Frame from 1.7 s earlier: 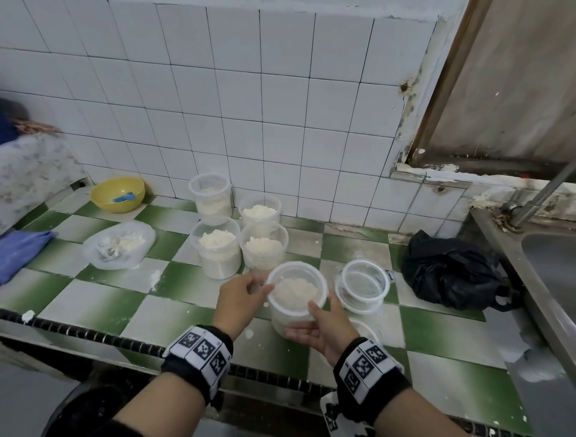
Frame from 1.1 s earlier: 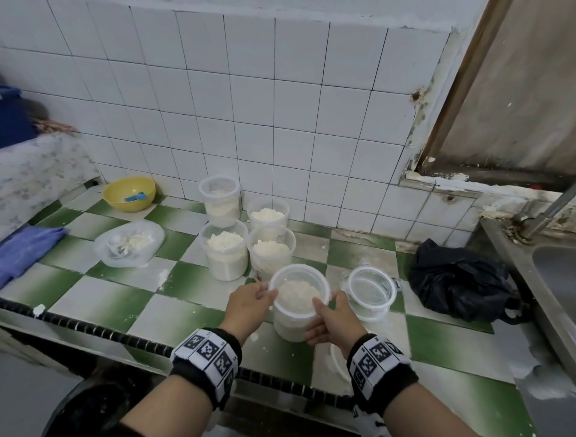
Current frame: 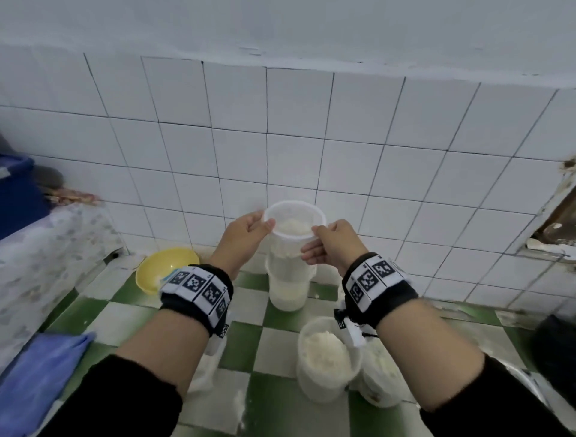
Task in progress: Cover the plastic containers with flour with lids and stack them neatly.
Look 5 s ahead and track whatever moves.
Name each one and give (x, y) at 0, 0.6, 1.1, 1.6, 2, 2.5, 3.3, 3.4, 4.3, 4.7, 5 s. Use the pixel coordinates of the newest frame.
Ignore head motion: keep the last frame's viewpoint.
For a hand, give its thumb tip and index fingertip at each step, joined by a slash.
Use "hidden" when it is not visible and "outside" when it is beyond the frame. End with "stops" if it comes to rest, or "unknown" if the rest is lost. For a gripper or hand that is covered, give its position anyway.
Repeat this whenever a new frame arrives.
clear plastic flour container: (382, 377) (382, 377) (382, 377) (392, 366) (445, 434) outside outside outside outside stops
clear round plastic lid: outside outside outside outside outside outside outside outside (567, 434) outside outside
left hand: (273, 219)/(270, 212) (271, 220)/(273, 217) (285, 266)/(282, 263) (327, 341)/(309, 333) (398, 406)/(377, 375) outside/(452, 422) outside/(450, 420) outside/(450, 420) (504, 419)/(510, 434) (473, 407)/(487, 411) outside
right hand: (314, 230)/(312, 238) (309, 231)/(312, 234) (368, 278)/(373, 281) (424, 367)/(413, 368) (478, 420)/(470, 428) outside outside outside outside outside/(563, 414) outside

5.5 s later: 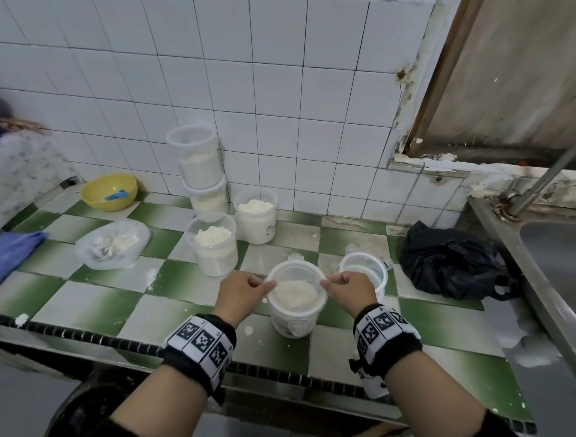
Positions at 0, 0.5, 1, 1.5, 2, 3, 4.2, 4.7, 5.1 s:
clear plastic flour container: (295, 303) (290, 305) (284, 299) (287, 282) (290, 245) (291, 241) stops
clear plastic flour container: (213, 245) (213, 245) (213, 245) (213, 245) (213, 245) (220, 258) (322, 303) stops
clear round plastic lid: (296, 287) (291, 291) (285, 286) (288, 269) (294, 236) (291, 231) stops
left hand: (273, 282)/(262, 297) (267, 271)/(268, 274) (265, 268)/(267, 264) (261, 268)/(260, 267) (273, 244)/(272, 234) (196, 246)/(198, 239) (308, 273)/(315, 269) stops
right hand: (321, 283)/(325, 285) (313, 295)/(312, 267) (306, 298)/(303, 283) (305, 284)/(306, 279) (310, 249)/(313, 246) (237, 258)/(245, 242) (378, 279)/(383, 289) (384, 284)/(391, 294) (384, 271)/(385, 278)

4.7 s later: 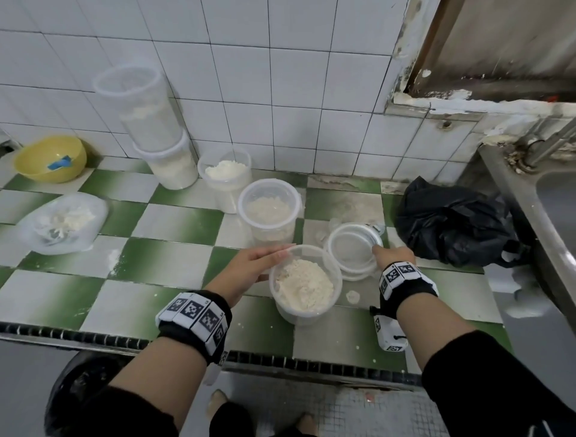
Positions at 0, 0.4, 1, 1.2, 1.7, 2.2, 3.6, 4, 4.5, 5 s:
clear plastic flour container: (305, 285) (305, 286) (305, 303) (305, 303) (305, 303) (302, 300) (263, 291) (208, 275) (145, 199) (145, 194)
clear round plastic lid: (353, 247) (357, 236) (325, 220) (317, 244) (309, 279) (304, 277) (264, 273) (210, 259) (146, 189) (142, 182)
left hand: (287, 255)/(295, 248) (287, 253)/(294, 247) (291, 219)/(290, 211) (282, 226)/(291, 223) (280, 263)/(277, 251) (276, 262)/(263, 272) (234, 268)/(243, 279) (178, 264)/(193, 256) (114, 193)/(124, 186) (112, 181)/(117, 181)
right hand: (377, 253)/(384, 263) (378, 242)/(378, 249) (367, 222)/(363, 225) (370, 231)/(359, 237) (332, 270)/(339, 261) (335, 266)/(340, 269) (292, 281)/(291, 285) (236, 268)/(240, 269) (166, 199)/(174, 200) (182, 184)/(194, 184)

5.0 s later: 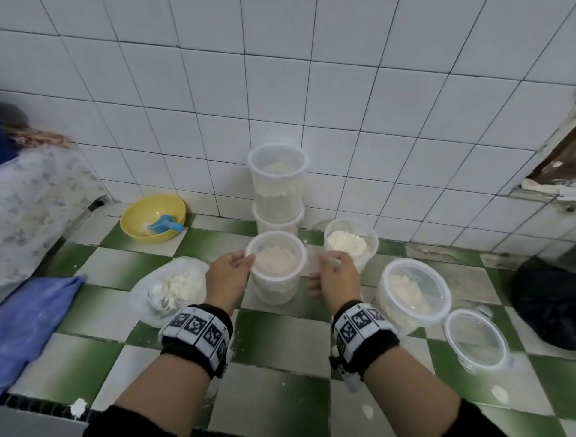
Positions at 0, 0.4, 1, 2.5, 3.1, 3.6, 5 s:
clear plastic flour container: (275, 268) (275, 268) (264, 259) stops
clear plastic flour container: (349, 245) (349, 249) (337, 294) (464, 389) (470, 397) (470, 397) (473, 403)
clear round plastic lid: (476, 339) (476, 339) (476, 339) (476, 339) (536, 316) (525, 343) (470, 382)
left hand: (250, 255)/(247, 252) (251, 257)/(246, 254) (251, 285)/(253, 287) (430, 357)/(433, 349) (460, 330)/(455, 336) (468, 322)/(457, 319) (442, 376)/(427, 385)
right hand: (320, 260)/(324, 259) (355, 254)/(380, 250) (360, 301)/(370, 273) (501, 359)/(500, 366) outside outside (498, 371)/(502, 378)

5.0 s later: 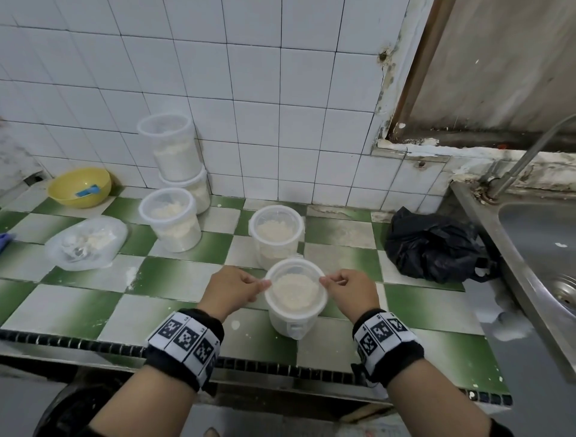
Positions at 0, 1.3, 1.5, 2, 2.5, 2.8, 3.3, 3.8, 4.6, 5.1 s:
clear plastic flour container: (276, 237) (276, 237) (276, 237) (276, 237) (276, 237) (276, 237) (276, 237) (271, 234) (278, 192) (277, 188)
clear plastic flour container: (295, 302) (266, 293) (256, 292) (223, 230) (231, 183) (234, 192) (229, 184) (227, 195) stops
clear round plastic lid: (276, 225) (276, 225) (276, 225) (276, 225) (276, 225) (276, 225) (276, 225) (273, 223) (277, 182) (277, 177)
clear round plastic lid: (295, 287) (266, 281) (255, 280) (221, 216) (229, 172) (232, 183) (225, 175) stops
left hand: (271, 282)/(263, 291) (242, 278)/(232, 287) (227, 279)/(231, 297) (197, 224)/(197, 223) (210, 178)/(212, 173) (214, 189)/(217, 183) (216, 186)/(218, 175) (250, 221)/(251, 222) (262, 191)/(261, 178) (261, 183)/(256, 178)
right hand: (321, 279)/(324, 285) (283, 296)/(290, 284) (273, 293)/(277, 286) (235, 230)/(240, 226) (237, 184)/(243, 180) (241, 197)/(247, 193) (227, 191)/(245, 185) (305, 223)/(312, 216) (297, 191)/(295, 198) (292, 190)/(301, 189)

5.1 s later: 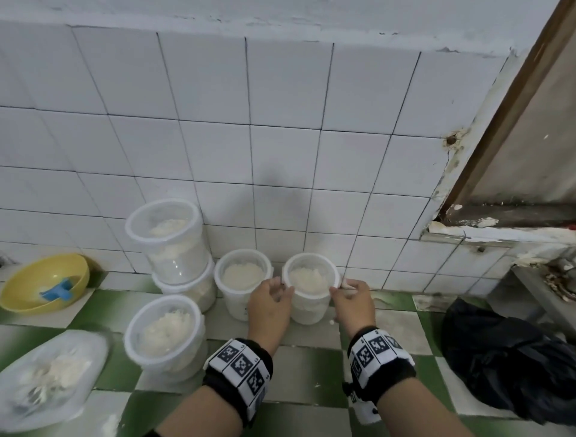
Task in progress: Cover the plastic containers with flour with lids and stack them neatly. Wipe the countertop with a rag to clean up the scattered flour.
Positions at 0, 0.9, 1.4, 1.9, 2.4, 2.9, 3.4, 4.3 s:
clear plastic flour container: (310, 288) (284, 300) (284, 300) (284, 300) (284, 300) (284, 300) (284, 300) hidden
clear plastic flour container: (168, 338) (183, 341) (230, 263) (243, 245) (236, 254) (236, 254) (236, 254) hidden
clear round plastic lid: (163, 329) (174, 330) (223, 245) (238, 226) (235, 227) (235, 227) (235, 227) hidden
translucent plastic bag with flour scraps: (47, 380) (47, 380) (47, 380) (47, 380) (47, 380) (58, 377) (39, 410) outside
left hand: (293, 289)/(285, 280) (132, 337)/(137, 339) (180, 251)/(183, 259) (223, 247)/(211, 239) (179, 278)/(182, 279) (4, 391)/outside outside outside
right hand: (330, 291)/(340, 287) (203, 328)/(198, 345) (255, 246)/(254, 255) (269, 223)/(266, 226) (272, 245)/(273, 245) (126, 359)/(128, 362) (71, 383)/(75, 369) outside

